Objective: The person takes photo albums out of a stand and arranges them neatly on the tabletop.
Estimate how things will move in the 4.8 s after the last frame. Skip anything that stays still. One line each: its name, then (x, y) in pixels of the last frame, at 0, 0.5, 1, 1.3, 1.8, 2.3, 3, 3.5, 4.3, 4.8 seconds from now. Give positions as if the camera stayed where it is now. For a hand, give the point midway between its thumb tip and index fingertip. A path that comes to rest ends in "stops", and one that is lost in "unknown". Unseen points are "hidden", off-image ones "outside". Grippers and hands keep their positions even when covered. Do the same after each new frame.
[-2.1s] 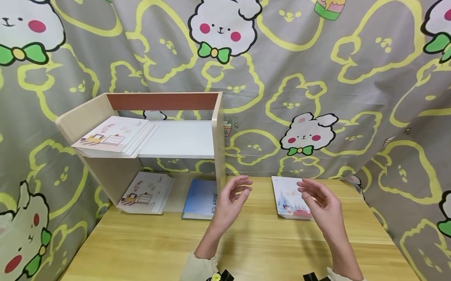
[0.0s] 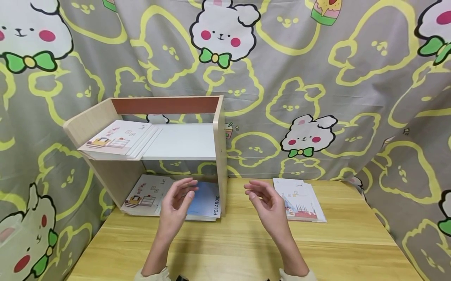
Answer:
left hand: (192, 187) (179, 188) (166, 186) (159, 186) (143, 187) (130, 187) (111, 184) (98, 180) (79, 169) (74, 165)
right hand: (250, 190) (238, 190) (224, 188) (216, 188) (204, 187) (192, 185) (173, 180) (161, 175) (147, 168) (141, 163)

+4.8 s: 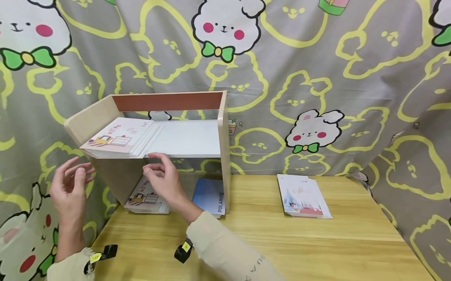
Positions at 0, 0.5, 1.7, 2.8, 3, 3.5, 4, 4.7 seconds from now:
stack of white photo albums with armchair illustration: (122, 137) (122, 137) (122, 136) (121, 142) (121, 142) (121, 144) (123, 146) (128, 151)
left hand: (76, 164) (76, 157) (85, 144) (83, 150) (83, 152) (83, 156) (85, 160) (93, 170)
right hand: (144, 162) (137, 158) (131, 151) (135, 159) (136, 159) (138, 163) (142, 168) (149, 174)

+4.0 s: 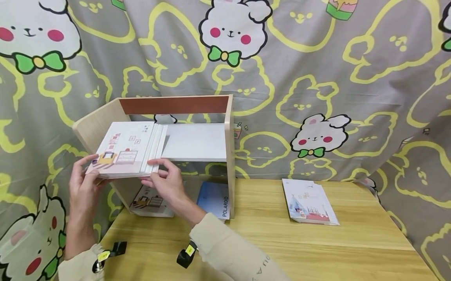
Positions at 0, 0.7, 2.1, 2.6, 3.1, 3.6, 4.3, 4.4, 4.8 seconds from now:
stack of white photo albums with armchair illustration: (130, 149) (134, 154) (145, 162) (146, 161) (151, 161) (157, 160) (165, 159) (166, 160) (170, 159)
left hand: (92, 162) (100, 173) (114, 184) (117, 184) (122, 183) (128, 183) (136, 184) (136, 184) (140, 184)
right hand: (148, 171) (155, 177) (170, 173) (175, 172) (181, 170) (188, 169) (197, 170) (198, 170) (202, 171)

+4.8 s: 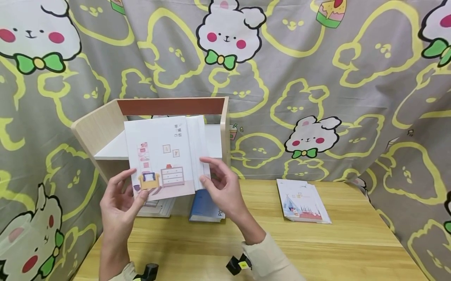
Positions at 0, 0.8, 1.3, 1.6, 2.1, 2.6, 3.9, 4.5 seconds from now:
stack of white photo albums with armchair illustration: (168, 157) (181, 157) (188, 158) (192, 159) (199, 159) (207, 161) (232, 162) (241, 161)
left hand: (138, 182) (151, 180) (158, 180) (162, 181) (169, 182) (177, 184) (201, 182) (210, 180)
right hand: (199, 169) (213, 171) (220, 171) (223, 173) (230, 175) (238, 177) (262, 179) (269, 179)

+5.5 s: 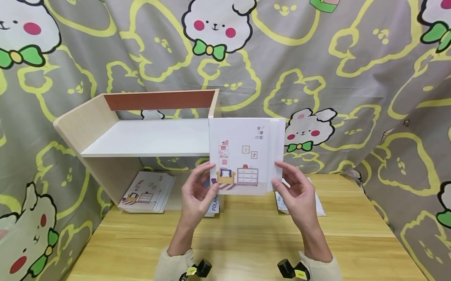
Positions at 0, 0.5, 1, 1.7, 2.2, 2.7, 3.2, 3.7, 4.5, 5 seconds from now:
stack of white photo albums with armchair illustration: (247, 156) (252, 155) (259, 154) (259, 153) (258, 155) (256, 155) (257, 155) (257, 156) stops
left hand: (216, 176) (221, 175) (227, 173) (228, 172) (228, 173) (227, 172) (229, 172) (230, 172) stops
right hand: (276, 174) (282, 173) (288, 171) (288, 171) (287, 171) stops

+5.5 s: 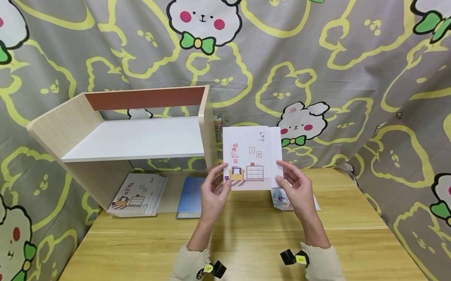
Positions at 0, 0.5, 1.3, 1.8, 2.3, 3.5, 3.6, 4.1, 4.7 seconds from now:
stack of white photo albums with armchair illustration: (252, 158) (253, 159) (252, 162) (252, 165) (251, 168) (248, 174) (248, 175) (248, 178) (247, 182)
left hand: (229, 173) (230, 174) (230, 176) (230, 178) (231, 179) (230, 184) (230, 185) (230, 186) (229, 189)
right hand: (279, 170) (278, 171) (277, 172) (275, 175) (273, 177) (270, 182) (270, 182) (269, 185) (268, 188)

